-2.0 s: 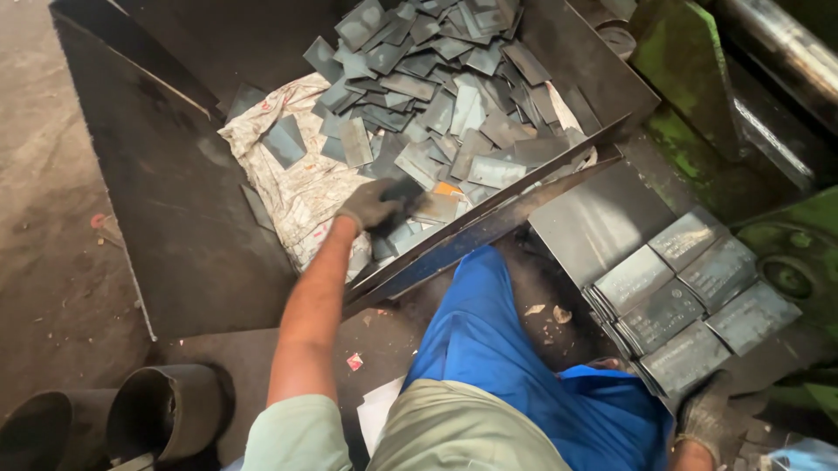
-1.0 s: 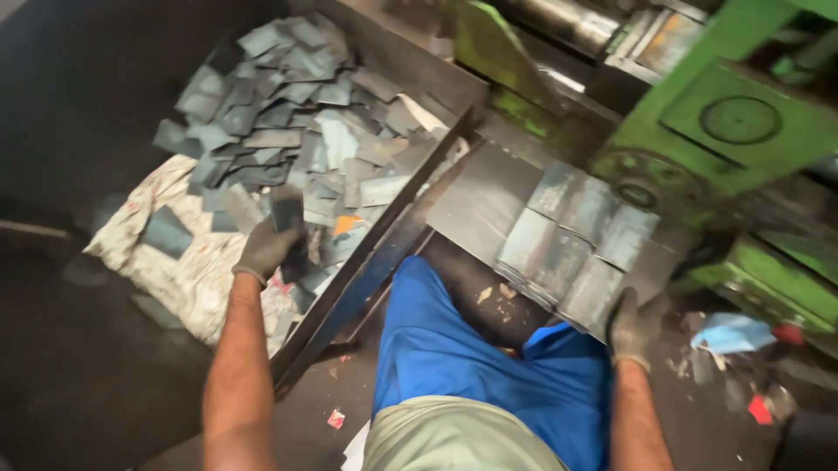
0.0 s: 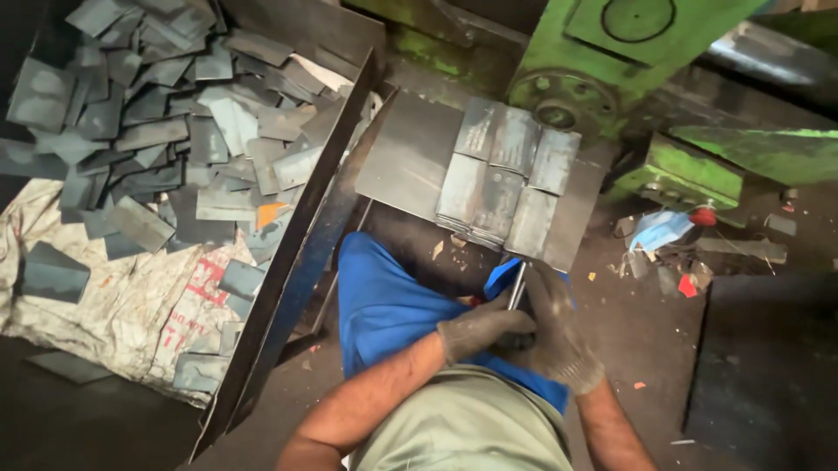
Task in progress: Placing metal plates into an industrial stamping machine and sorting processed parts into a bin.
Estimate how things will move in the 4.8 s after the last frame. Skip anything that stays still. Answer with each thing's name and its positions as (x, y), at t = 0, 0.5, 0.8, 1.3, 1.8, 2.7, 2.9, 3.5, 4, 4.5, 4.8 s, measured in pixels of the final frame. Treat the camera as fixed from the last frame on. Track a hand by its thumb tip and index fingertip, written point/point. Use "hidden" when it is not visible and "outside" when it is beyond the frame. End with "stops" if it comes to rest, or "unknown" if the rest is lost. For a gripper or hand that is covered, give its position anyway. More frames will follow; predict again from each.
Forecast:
small bunch of dark metal blanks: (519, 298) (504, 293) (500, 301) (563, 242) (566, 238) (594, 232) (584, 230) (590, 226) (589, 225) (596, 226) (598, 228)
rust-stained stamped metal plate: hidden hidden hidden outside outside outside (469, 84) (495, 128) (503, 120) (505, 127) (505, 127)
left hand: (531, 327)/(547, 302) (528, 302)/(536, 278) (526, 301)/(537, 281) (442, 162)/(439, 133) outside outside (449, 88)/(440, 72) (484, 133)/(471, 132) (510, 155)/(486, 112) outside outside
right hand: (502, 350)/(526, 268) (486, 346)/(500, 251) (483, 347)/(492, 257) (580, 225)/(596, 203) (593, 234)/(586, 213) (588, 224)/(604, 204) (577, 228)/(600, 206) (587, 218)/(608, 201) (588, 217)/(609, 199) (580, 228)/(618, 200) (597, 218)/(618, 203)

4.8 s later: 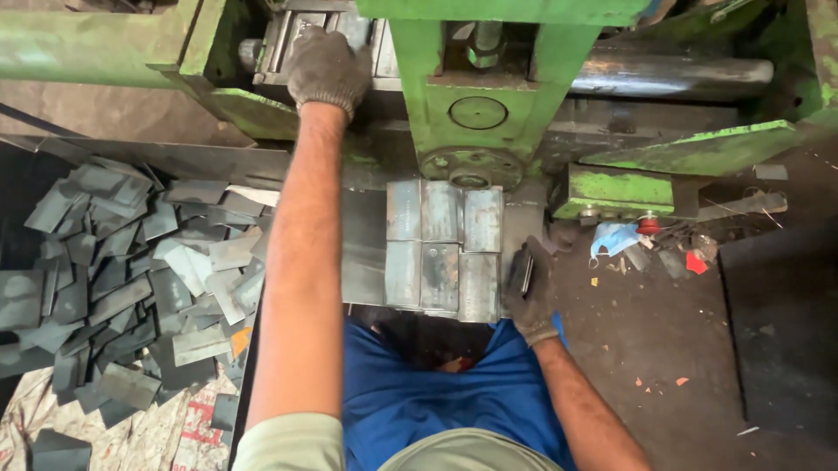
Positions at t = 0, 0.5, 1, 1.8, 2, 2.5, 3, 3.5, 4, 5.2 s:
small bunch of dark metal blanks: (522, 272) (518, 272) (518, 271) (516, 269) (515, 267) (521, 267) (519, 267) (520, 267) (519, 266) (254, 111)
blue-grey stamped metal plate: (354, 31) (376, 192) (397, 199) stops
grey stamped metal plate: (388, 52) (388, 52) (388, 52) (388, 52) (375, 51) (336, 46) (471, 217) (482, 207) (482, 205) (438, 218)
left hand: (362, 49)/(330, 57) (366, 210)/(368, 210) (433, 235)/(407, 206) (360, 66)/(338, 46) (385, 74)/(374, 47) (332, 76)/(330, 70) (465, 237)/(467, 233) (495, 256)/(492, 229) (499, 252)/(491, 221) (266, 233)/(258, 234)
right hand: (519, 263)/(531, 243) (504, 285)/(526, 244) (501, 284)/(525, 241) (498, 282)/(522, 240) (499, 283)/(521, 238) (505, 284)/(527, 239) (501, 282)/(525, 237) (502, 284)/(525, 237) (504, 280)/(525, 239) (251, 163)/(226, 52)

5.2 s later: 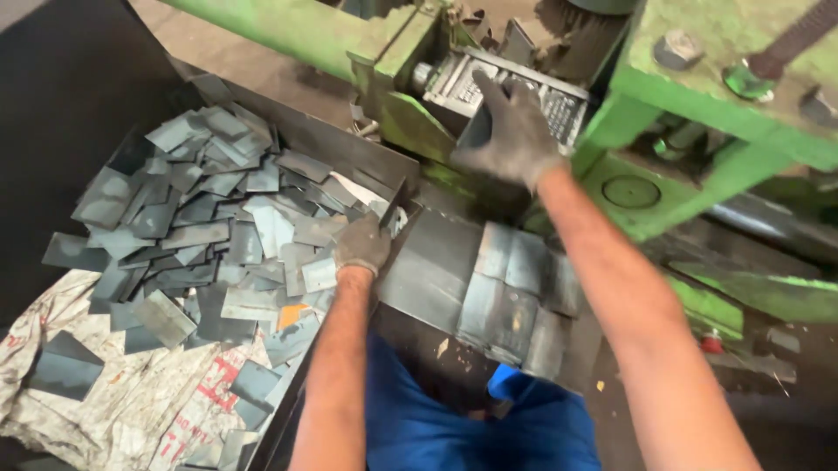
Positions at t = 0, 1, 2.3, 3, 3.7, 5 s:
small bunch of dark metal blanks: (477, 128) (504, 92) hidden hidden hidden hidden
right hand: (450, 168)/(479, 74) (495, 129)/(496, 52) (493, 137)/(491, 88) (528, 115)/(532, 94) (527, 116)/(537, 95) (476, 140)/(492, 107)

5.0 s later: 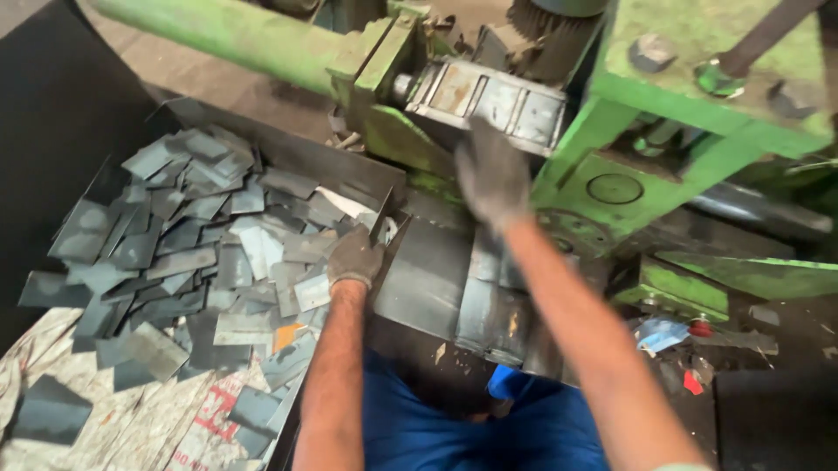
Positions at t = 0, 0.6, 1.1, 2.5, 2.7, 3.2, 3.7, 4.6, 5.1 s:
small bunch of grey metal blanks: hidden hidden hidden (224, 268) (219, 269) (175, 382) (187, 346) (544, 343) (559, 383)
left hand: (379, 244)/(365, 236) (398, 236)/(376, 228) (398, 237)/(382, 222) (237, 277)/(222, 283) (236, 286)/(222, 289) (170, 401)/(149, 393) (193, 363)/(179, 360) (528, 363)/(527, 341) (523, 399)/(549, 393)
right hand: (464, 152)/(477, 118) (701, 330)/(728, 324) (669, 329)/(685, 312) (558, 346)/(589, 333) (558, 345)/(583, 335) (563, 351)/(595, 339) (572, 348)/(605, 334) (638, 420)/(614, 395) (592, 410)/(593, 371)

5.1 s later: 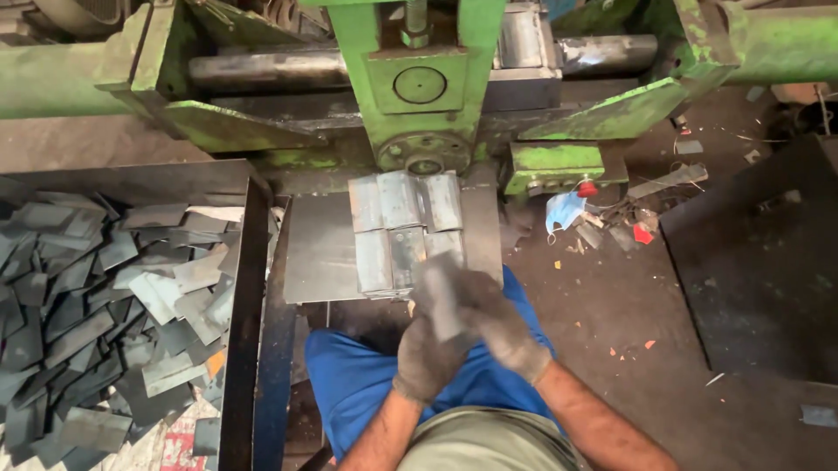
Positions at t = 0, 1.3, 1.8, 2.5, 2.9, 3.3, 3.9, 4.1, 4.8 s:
pale blue-grey metal plate: (294, 69) (294, 69) (294, 69) (294, 69) (390, 127) (484, 184) (394, 272) stops
grey metal plate: (521, 39) (609, 24) (449, 269) stops
small bunch of grey metal blanks: (443, 298) (378, 365) (381, 359) (375, 352) (373, 359) (378, 361) (369, 366) (375, 364) (372, 371)
left hand: (428, 326)/(451, 309) (384, 357)/(385, 335) (389, 352)/(393, 331) (383, 352)/(385, 330) (380, 353)/(383, 333) (383, 358)/(388, 341) (377, 361)/(379, 342) (384, 363)/(387, 352) (377, 363)/(381, 343)
right hand: (461, 310)/(457, 275) (621, 31)/(623, 34) (464, 288)/(463, 270) (510, 107)/(537, 91) (560, 32)/(572, 38) (523, 191)/(505, 173) (401, 305)/(403, 269) (386, 313)/(385, 272) (383, 318)/(374, 272)

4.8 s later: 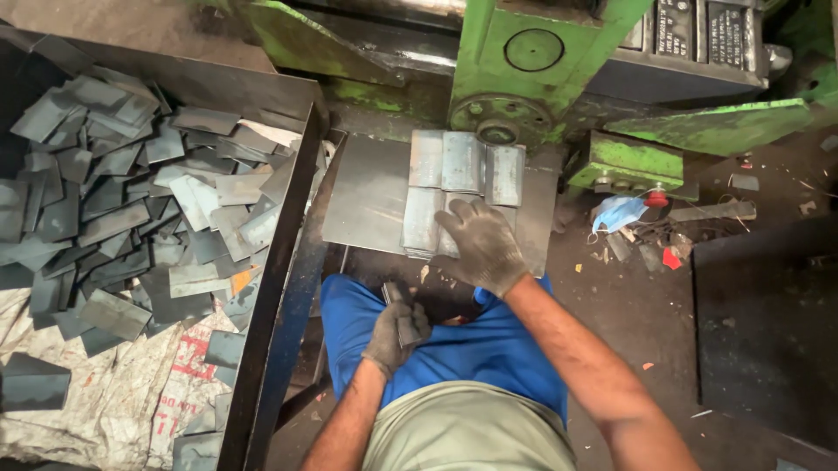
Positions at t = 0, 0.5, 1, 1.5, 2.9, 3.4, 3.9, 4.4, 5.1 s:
rusty grey metal plate: (634, 34) (634, 34) (634, 65) (634, 91) (472, 216) stops
small bunch of grey metal blanks: (399, 314) (398, 301) (394, 300) (372, 281) (412, 253) (661, 185) (762, 14) (747, 20) (750, 19)
left hand: (407, 308)/(414, 290) (405, 297)/(411, 291) (403, 293)/(407, 279) (389, 281)/(378, 254) (414, 260)/(424, 242) (495, 297)/(511, 279) (462, 315)/(473, 296) (471, 315)/(483, 297) (468, 310)/(478, 294)
right hand: (437, 266)/(440, 217) (553, 122)/(561, 114) outside (625, 139)/(617, 129) (427, 310)/(430, 223) (645, 204)/(666, 167) (737, 69)/outside (729, 73)/outside (732, 72)/outside

